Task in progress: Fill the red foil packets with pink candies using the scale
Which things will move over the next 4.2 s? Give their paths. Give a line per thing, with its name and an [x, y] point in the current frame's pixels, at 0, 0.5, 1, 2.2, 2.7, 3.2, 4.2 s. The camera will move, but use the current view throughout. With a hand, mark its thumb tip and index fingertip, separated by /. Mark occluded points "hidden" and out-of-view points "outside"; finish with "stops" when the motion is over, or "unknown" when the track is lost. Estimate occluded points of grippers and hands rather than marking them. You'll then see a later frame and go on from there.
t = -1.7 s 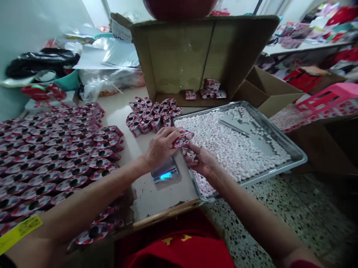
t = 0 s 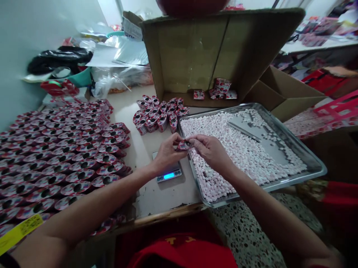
red foil packet: [184, 145] [113, 104] hidden hidden hidden [114, 122] [114, 122]
red foil packet: hidden hidden hidden [165, 163] [165, 163] [165, 163] [113, 108]
red foil packet: [173, 123] [173, 123] [173, 123] [173, 123] [173, 123] [173, 123] [158, 139]
handful of pink candies: [206, 142] [209, 132] [204, 136] [223, 134] [209, 144] [184, 147] hidden
left hand: [188, 152]/[183, 147] [115, 110]/[113, 99] [119, 114]/[120, 112] [137, 132]/[140, 130] [135, 133]/[131, 121] [159, 172]/[149, 155] [119, 110]/[121, 105]
right hand: [187, 140]/[185, 145] [207, 126]/[208, 127] [201, 126]/[204, 134] [220, 122]/[225, 126] [203, 137]/[205, 136] [179, 145]/[179, 145] [164, 139]/[166, 141]

